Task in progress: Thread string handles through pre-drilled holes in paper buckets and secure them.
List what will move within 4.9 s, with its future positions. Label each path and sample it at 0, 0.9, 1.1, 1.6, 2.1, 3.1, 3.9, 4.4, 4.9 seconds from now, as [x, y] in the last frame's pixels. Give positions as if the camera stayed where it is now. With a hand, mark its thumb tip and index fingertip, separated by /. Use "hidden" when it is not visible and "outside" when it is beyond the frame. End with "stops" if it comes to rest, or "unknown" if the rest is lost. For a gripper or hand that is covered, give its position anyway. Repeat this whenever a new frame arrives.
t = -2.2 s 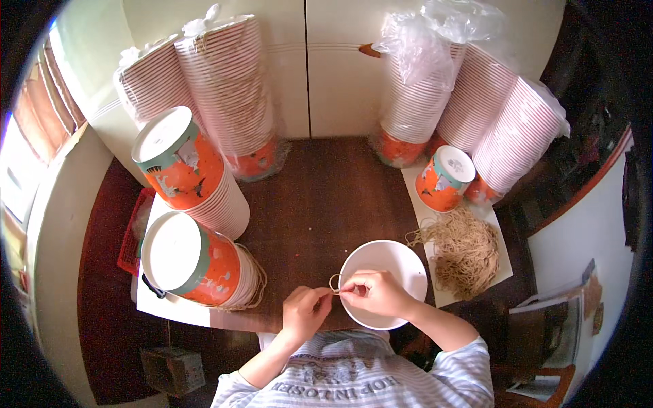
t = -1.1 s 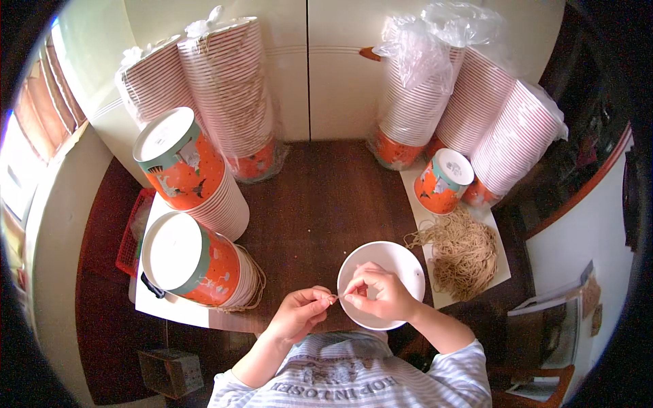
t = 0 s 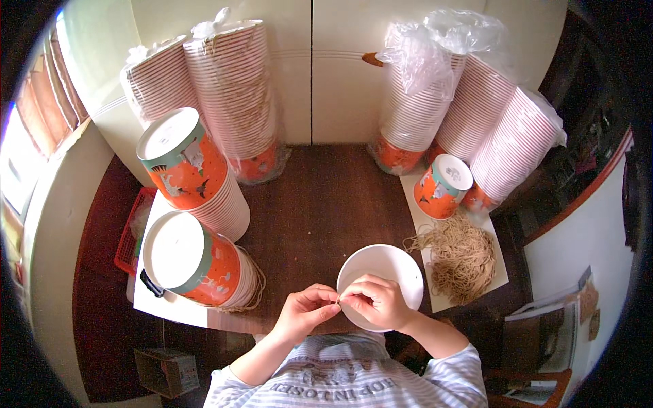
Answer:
orange and teal paper bucket: [380, 286] [379, 286] [380, 286] [376, 287] [374, 287] [368, 245] [365, 245] stops
piece of twine: [339, 301] [340, 300] [338, 298] [328, 296] [324, 298] [348, 302] [346, 307] [347, 313] [347, 314]
left hand: [337, 307]/[340, 299] [340, 307]/[339, 299] [334, 301]/[330, 298] [313, 287]/[313, 288] [308, 284]/[306, 284] [326, 313]/[328, 304] [347, 306]/[351, 308] [355, 279]/[362, 284] [356, 285]/[361, 286]
right hand: [345, 299]/[346, 294] [346, 295]/[347, 291] [346, 296]/[346, 292] [345, 301]/[347, 298] [341, 314]/[344, 309] [333, 331]/[327, 328] [336, 346]/[339, 345] stops

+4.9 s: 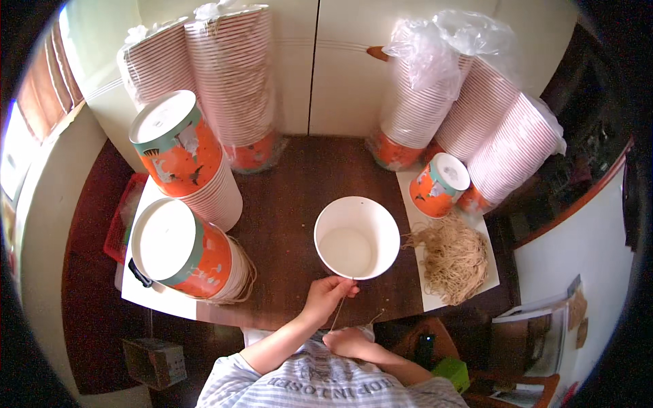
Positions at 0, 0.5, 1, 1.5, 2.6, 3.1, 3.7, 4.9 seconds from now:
orange and teal paper bucket: [356, 239] [356, 236] [358, 236] [374, 275] [376, 273] [372, 273] [372, 274] [351, 264]
piece of twine: [339, 310] [337, 311] [371, 305] [391, 307] [408, 281] [403, 271] [403, 273] [351, 260]
left hand: [350, 281]/[354, 282] [348, 275]/[354, 278] [312, 255]/[323, 244] [368, 314]/[375, 303] [337, 287]/[333, 284] [322, 273]/[324, 265] [322, 280]/[324, 272] [313, 271]/[314, 258]
right hand: [330, 344]/[333, 343] [329, 344]/[333, 344] [385, 354]/[383, 352] [457, 283]/[443, 297] [346, 286]/[343, 281] [343, 274]/[341, 272] [337, 273]/[337, 274] [349, 270]/[334, 247]

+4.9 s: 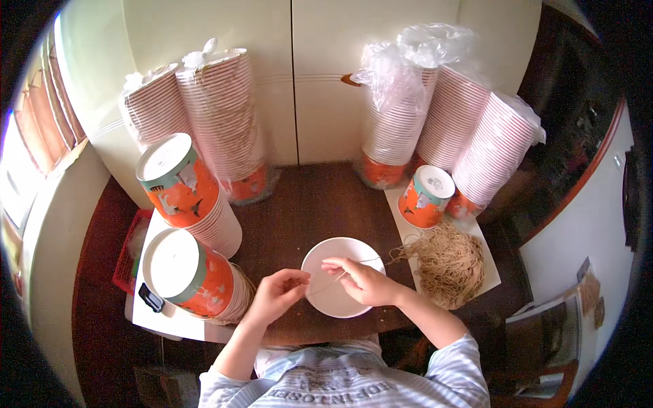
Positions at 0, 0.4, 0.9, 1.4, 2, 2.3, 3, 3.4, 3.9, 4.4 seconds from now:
orange and teal paper bucket: [343, 277] [354, 273] [355, 268] stops
piece of twine: [342, 274] [361, 254] [342, 271] [340, 279] [323, 302] [326, 300] [329, 296] stops
left hand: [307, 287]/[308, 275] [337, 288]/[333, 281] [329, 281]/[333, 283] [326, 288]/[325, 290] [324, 295]/[320, 293] [324, 296]/[321, 289] [327, 307]/[335, 305] [313, 291]/[321, 290] [320, 295]/[318, 287] [323, 300]/[321, 291]
right hand: [341, 283]/[325, 263] [330, 277]/[318, 256] [340, 283]/[327, 262] [346, 279]/[344, 265] [329, 311]/[328, 297] [327, 298]/[327, 282] [331, 297]/[334, 284] stops

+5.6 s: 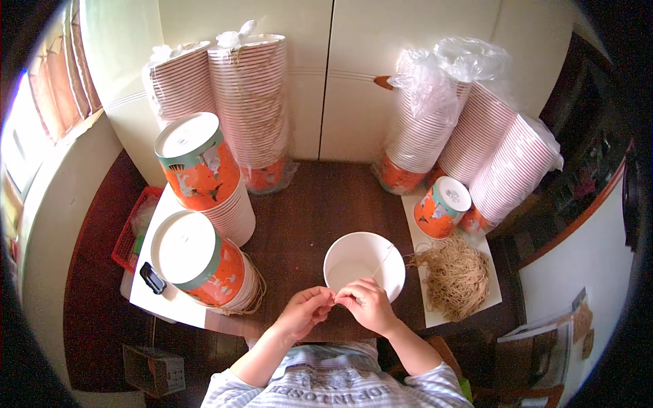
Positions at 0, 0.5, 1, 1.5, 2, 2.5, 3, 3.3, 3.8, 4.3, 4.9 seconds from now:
piece of twine: [336, 298] [337, 298] [336, 299] [338, 298] [336, 297] [335, 295] [343, 292] [337, 311] [333, 314] [334, 318] [343, 311]
left hand: [327, 294]/[332, 295] [333, 298]/[331, 296] [328, 298]/[330, 297] [334, 299]/[331, 296] [328, 296]/[328, 293] [332, 298]/[330, 290] [334, 298]/[332, 293] [323, 305]/[322, 300] [326, 318]/[328, 315] [329, 309]/[331, 308] [338, 302]/[342, 302]
right hand: [337, 301]/[340, 297] [342, 295]/[345, 293] [342, 294]/[343, 292] [343, 293]/[343, 292] [344, 294]/[346, 292] [345, 291]/[345, 291] [351, 289]/[360, 281] [349, 321]/[353, 312] [335, 329]/[336, 328] [338, 330]/[339, 332] [342, 327]/[344, 319]

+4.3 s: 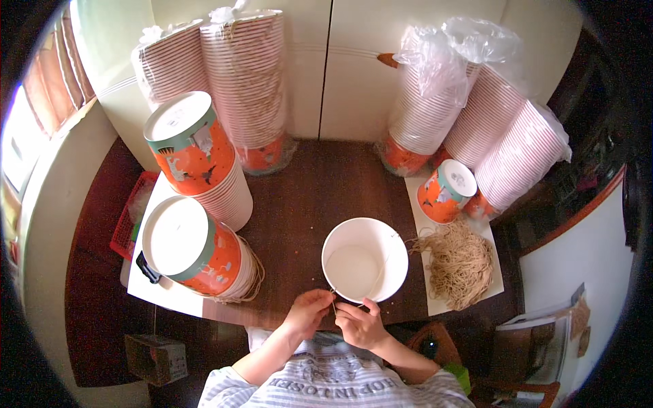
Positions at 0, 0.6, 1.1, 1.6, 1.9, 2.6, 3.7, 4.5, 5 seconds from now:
orange and teal paper bucket: [364, 260] [365, 254] [375, 256] [375, 255] [370, 254] [166, 278] [188, 242] stops
piece of twine: [335, 306] [345, 298] [343, 298] [348, 301] [392, 283] [168, 157] [233, 284] [237, 284] hidden
left hand: [329, 296]/[332, 295] [339, 289]/[343, 289] [341, 279]/[345, 280] [329, 269]/[331, 270] [311, 272]/[309, 265] [140, 251]/[150, 238] [179, 268]/[187, 273] [183, 272]/[191, 277] [178, 284]/[187, 290]
right hand: [339, 319]/[340, 321] [343, 315]/[345, 308] [343, 317]/[340, 316] [350, 321]/[345, 317] [382, 295]/[386, 284] [240, 174]/[231, 189] [235, 212]/[231, 215] [232, 213]/[227, 219] [262, 237]/[260, 227]

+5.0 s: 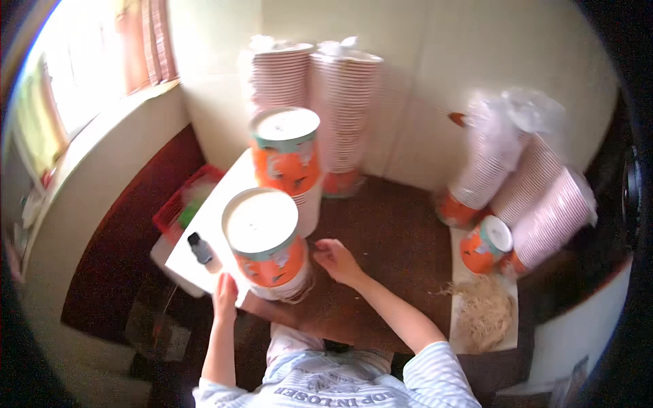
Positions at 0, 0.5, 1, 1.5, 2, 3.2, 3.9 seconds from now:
orange and teal paper bucket: [485, 245] [487, 246] [440, 253] [395, 296] [391, 300] [371, 331] [381, 327]
left hand: [228, 270]/[235, 279] [285, 308]/[282, 314] [338, 294]/[337, 287] [358, 268]/[360, 254] [361, 269]/[362, 264] [392, 294]/[386, 286] [388, 286]/[380, 280]
right hand: [323, 249]/[323, 241] [490, 247]/[494, 244] [486, 253]/[479, 252] [435, 292]/[424, 293] [437, 310]/[421, 303] [401, 294]/[394, 288] [407, 278]/[406, 276]

